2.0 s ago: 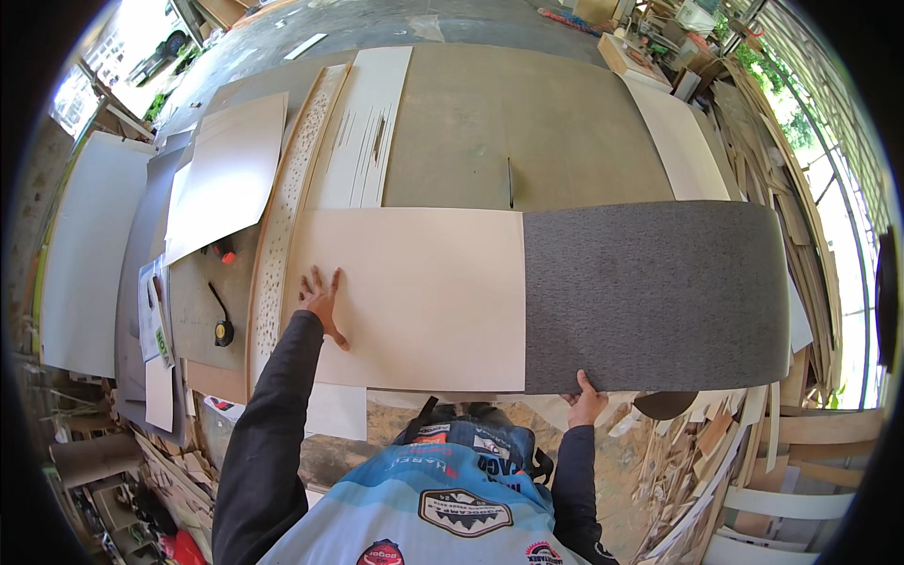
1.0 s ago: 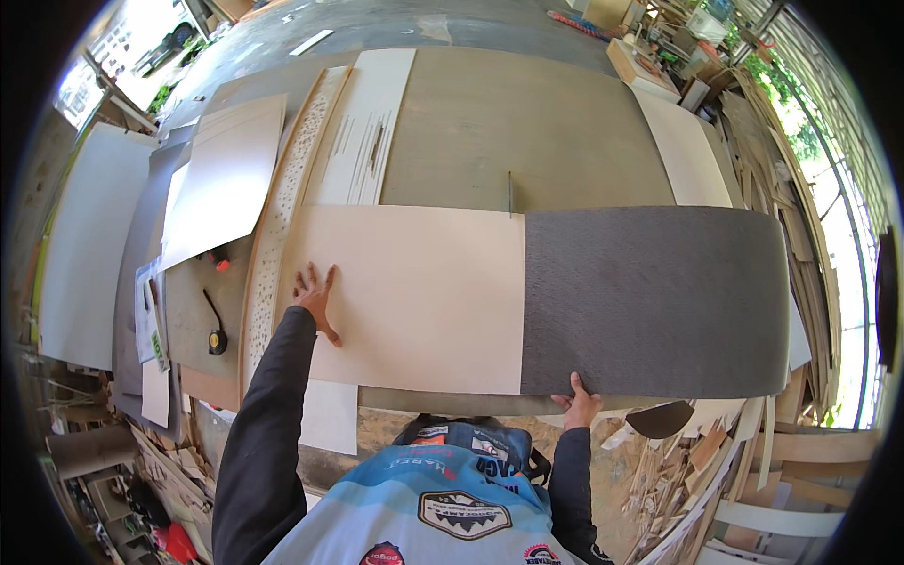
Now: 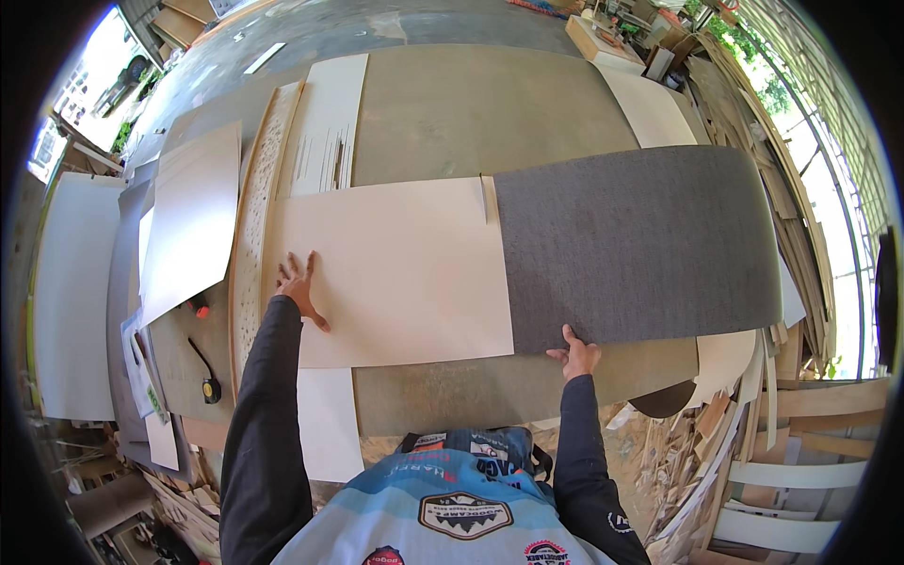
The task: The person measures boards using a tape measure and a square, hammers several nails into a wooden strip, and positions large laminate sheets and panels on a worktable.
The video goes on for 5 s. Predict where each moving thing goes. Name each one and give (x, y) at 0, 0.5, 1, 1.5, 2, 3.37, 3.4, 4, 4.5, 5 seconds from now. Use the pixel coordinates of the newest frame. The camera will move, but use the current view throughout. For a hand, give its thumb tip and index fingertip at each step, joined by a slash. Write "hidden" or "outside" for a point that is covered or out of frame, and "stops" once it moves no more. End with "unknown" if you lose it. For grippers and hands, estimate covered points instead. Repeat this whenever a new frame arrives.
long dark gray laminate sheet with beige back: (629, 250) (625, 217) (618, 201) (616, 198) (612, 174) (633, 173) (633, 176) (664, 241) (660, 251) (671, 282)
beige laminate piece: (384, 273) (386, 236) (380, 227) (381, 222) (385, 192) (372, 167) (368, 171) (253, 166) (182, 213) (190, 231)
left hand: (323, 332)/(308, 251) (320, 296)/(308, 219) (324, 294)/(305, 239) (328, 313)/(306, 238) (325, 277)/(307, 208) (298, 234)/(296, 249) (295, 231)/(295, 246) (182, 207)/(186, 200) (188, 261)/(195, 255) (384, 308)/(400, 303)
right hand: (567, 324)/(572, 336) (562, 287)/(564, 304) (558, 274)/(566, 291) (557, 270)/(561, 288) (553, 239)/(558, 258) (606, 252)/(614, 254) (609, 256)/(616, 258) (632, 325)/(643, 321) (618, 332)/(628, 329) (623, 368)/(630, 362)

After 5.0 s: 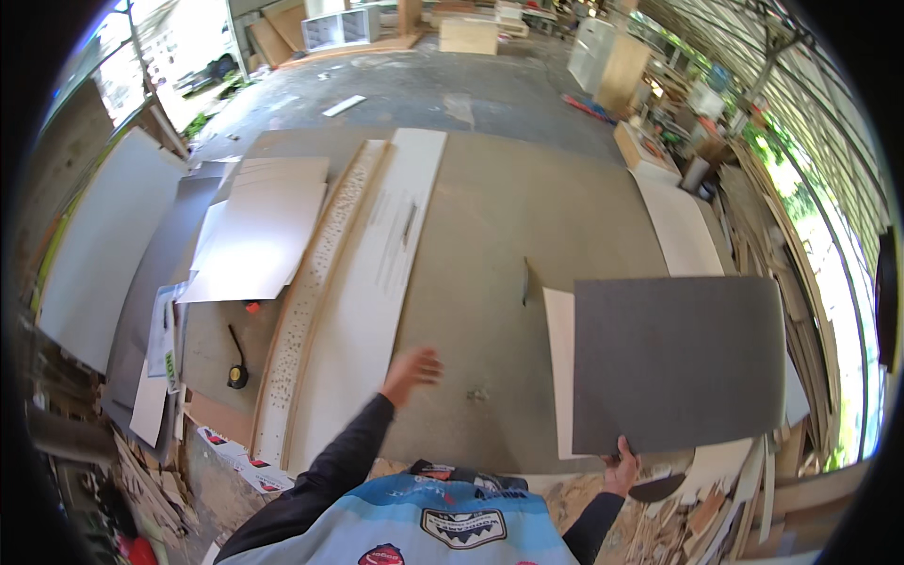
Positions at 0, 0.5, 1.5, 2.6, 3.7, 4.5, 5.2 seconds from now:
long dark gray laminate sheet with beige back: (672, 364) (657, 386) (637, 396) (629, 399) (628, 379) (626, 354) (627, 319)
beige laminate piece: hidden hidden (422, 396) (423, 390) (415, 373) (420, 350) (425, 315)
left hand: (423, 351)/(436, 352) (532, 457)/(537, 441) (308, 422)/(307, 406) (338, 432)/(340, 359) unknown
right hand: (622, 439)/(630, 435) (621, 477)/(622, 479) (575, 468)/(579, 469) (580, 469)/(579, 468) (566, 451)/(569, 452) (568, 427)/(571, 430) (568, 389)/(570, 399)

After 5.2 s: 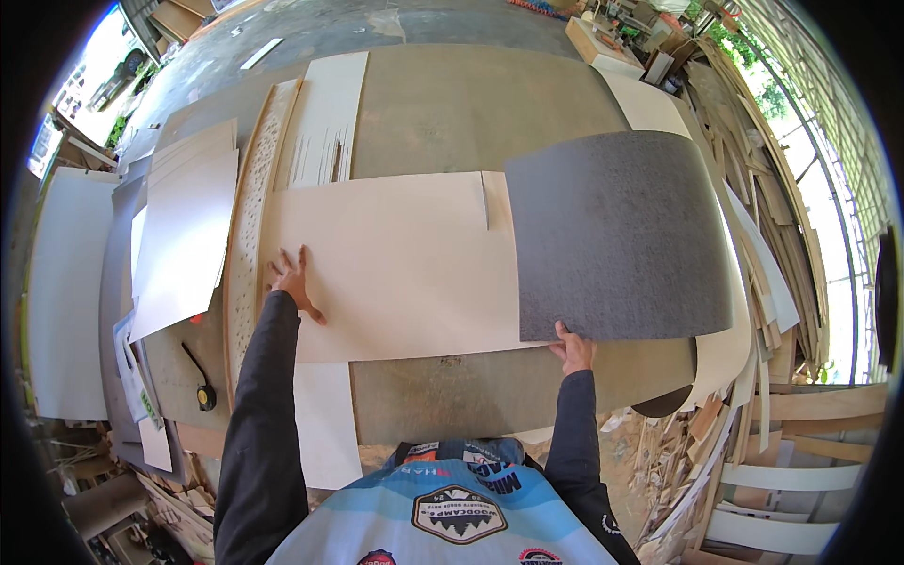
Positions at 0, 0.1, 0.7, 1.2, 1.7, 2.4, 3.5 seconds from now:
long dark gray laminate sheet with beige back: (617, 240) (616, 233) (608, 202) (604, 178) (599, 158) (604, 151) (663, 265)
beige laminate piece: (381, 266) (381, 259) (381, 231) (382, 204) (388, 185) (385, 173) (353, 168)
left hand: (320, 326)/(298, 245) (320, 319)/(299, 238) (319, 287)/(301, 211) (318, 258)/(304, 186) (316, 235)/(305, 168) (317, 217)/(299, 164) (230, 202)/(240, 192)
right hand: (557, 322)/(560, 329) (557, 314)/(560, 323) (555, 285)/(561, 292) (551, 256)/(555, 266) (547, 235)/(550, 246) (563, 220)/(568, 233) (634, 350)/(642, 348)

